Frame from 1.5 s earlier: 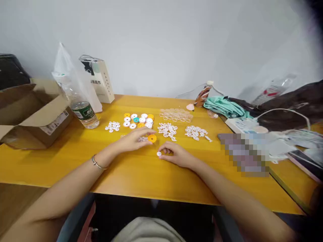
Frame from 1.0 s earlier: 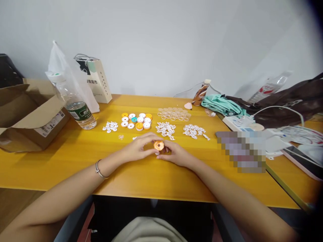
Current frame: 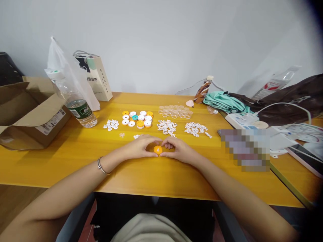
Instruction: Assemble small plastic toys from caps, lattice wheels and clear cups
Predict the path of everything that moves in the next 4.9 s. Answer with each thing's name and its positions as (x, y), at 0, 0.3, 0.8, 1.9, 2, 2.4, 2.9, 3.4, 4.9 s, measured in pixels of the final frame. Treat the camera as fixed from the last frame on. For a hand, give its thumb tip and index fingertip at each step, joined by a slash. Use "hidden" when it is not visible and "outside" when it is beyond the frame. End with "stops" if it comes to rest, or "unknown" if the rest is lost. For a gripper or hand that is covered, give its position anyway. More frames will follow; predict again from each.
tiny clear gear: hidden hidden hidden (122, 133) (122, 132) hidden hidden hidden (159, 145)
left hand: (159, 156)/(163, 143) (157, 154)/(161, 144) (122, 128)/(122, 127) (120, 133)/(122, 133) (122, 131)/(123, 132) (159, 147)/(160, 146) (158, 145)/(161, 144) (159, 145)/(161, 141) (157, 150)/(158, 146)

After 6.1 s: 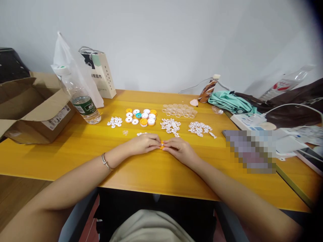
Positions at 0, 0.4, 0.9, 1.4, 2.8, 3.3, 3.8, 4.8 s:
orange plastic cap: (162, 145) (162, 145) (162, 145) (161, 145) (161, 146) (161, 150) (163, 152) (162, 153)
small white gear: hidden hidden hidden hidden (142, 135) hidden hidden (161, 153)
right hand: (164, 148)/(161, 147) (164, 150)/(162, 150) (164, 150)/(162, 149) (164, 148)/(164, 142) (162, 149)/(161, 143) (162, 155)/(161, 147) (162, 157)/(161, 149) (163, 159)/(164, 151)

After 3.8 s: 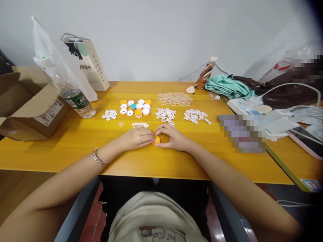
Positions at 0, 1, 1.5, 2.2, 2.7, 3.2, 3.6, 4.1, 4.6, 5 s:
orange plastic cap: (157, 141) (157, 141) (155, 139) (155, 139) (155, 139) (155, 139) (154, 137) stops
small white gear: hidden (156, 141) (154, 139) (154, 139) (154, 139) (153, 138) (152, 137) stops
small white gear: hidden hidden hidden (139, 129) (144, 125) (156, 133) (158, 132) (156, 134) stops
left hand: (153, 142)/(156, 142) (150, 145)/(156, 143) (138, 128)/(139, 125) (137, 130)/(139, 130) (143, 128)/(145, 127) (154, 135)/(156, 135) (156, 142)/(154, 136) (155, 139)/(156, 133) stops
right hand: (157, 145)/(156, 138) (158, 147)/(159, 140) (158, 149)/(156, 135) (158, 145)/(155, 135) (158, 136)/(157, 130) (158, 135)/(157, 135) (161, 133)/(157, 133) (160, 135)/(157, 137) stops

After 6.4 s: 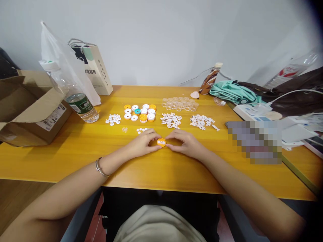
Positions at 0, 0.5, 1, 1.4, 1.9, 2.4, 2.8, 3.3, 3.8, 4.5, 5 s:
orange plastic cap: (161, 143) (164, 144) (164, 141) (164, 141) (163, 143) (162, 143) (162, 143) (162, 139) (164, 138) (165, 135) (168, 133)
white plastic cap: (151, 117) (151, 117) (151, 117) (151, 117) (151, 117) (151, 117) (151, 117) (151, 117) (152, 115) (157, 127) (157, 149)
small white gear: (159, 142) (162, 144) (163, 139) (163, 139) (163, 141) (163, 141) (163, 141) (162, 137) (164, 136) (166, 133) (168, 131)
small white gear: (164, 143) (166, 146) (165, 143) (165, 144) (163, 146) (162, 146) (162, 146) (162, 142) (163, 140) (165, 137) (168, 135)
left hand: (162, 147)/(163, 140) (162, 148)/(169, 140) (161, 144)/(165, 137) (162, 141)/(165, 138) (163, 140)/(161, 139) (163, 141)/(161, 139) (163, 140)/(160, 139) (160, 136)/(159, 135) (153, 118)/(151, 112) (156, 131)/(160, 118) (159, 153)/(161, 148)
right hand: (168, 145)/(164, 140) (166, 141)/(164, 136) (168, 140)/(165, 134) (166, 142)/(165, 136) (163, 146)/(164, 138) (163, 148)/(164, 138) (163, 147)/(164, 138) (162, 144)/(163, 135) (163, 142)/(164, 134) (166, 139)/(168, 131) (168, 137)/(170, 129)

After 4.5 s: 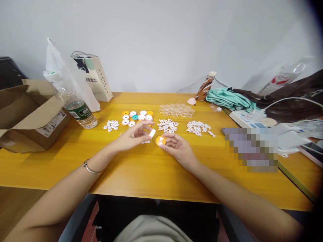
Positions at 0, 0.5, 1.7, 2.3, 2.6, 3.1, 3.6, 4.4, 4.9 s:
white plastic cap: (152, 134) (152, 155) stops
left hand: (151, 137)/(156, 125) (155, 160)/(156, 154) (161, 144)/(158, 144) (160, 144)/(157, 143) (159, 144)/(157, 143) (160, 144)/(158, 143) (159, 144)/(158, 144) (157, 145)/(159, 145) (157, 148)/(157, 147)

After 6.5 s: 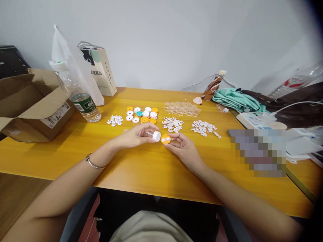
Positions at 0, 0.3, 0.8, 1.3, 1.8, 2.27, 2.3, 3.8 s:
white plastic cap: (156, 136) (157, 136) (158, 136) (161, 140) (163, 142) (164, 143) (164, 143) (161, 149)
left hand: (156, 141)/(160, 132) (156, 139)/(162, 133) (157, 139)/(163, 133) (161, 144)/(165, 139) (161, 145)/(162, 143) (163, 146)/(162, 145) (163, 146)/(162, 144) (166, 154)/(170, 144)
right hand: (165, 145)/(168, 137) (165, 145)/(169, 138) (164, 145)/(169, 139) (163, 147)/(167, 141) (162, 148)/(165, 142) (162, 148)/(166, 143) (163, 148)/(166, 143) (192, 129)/(192, 129)

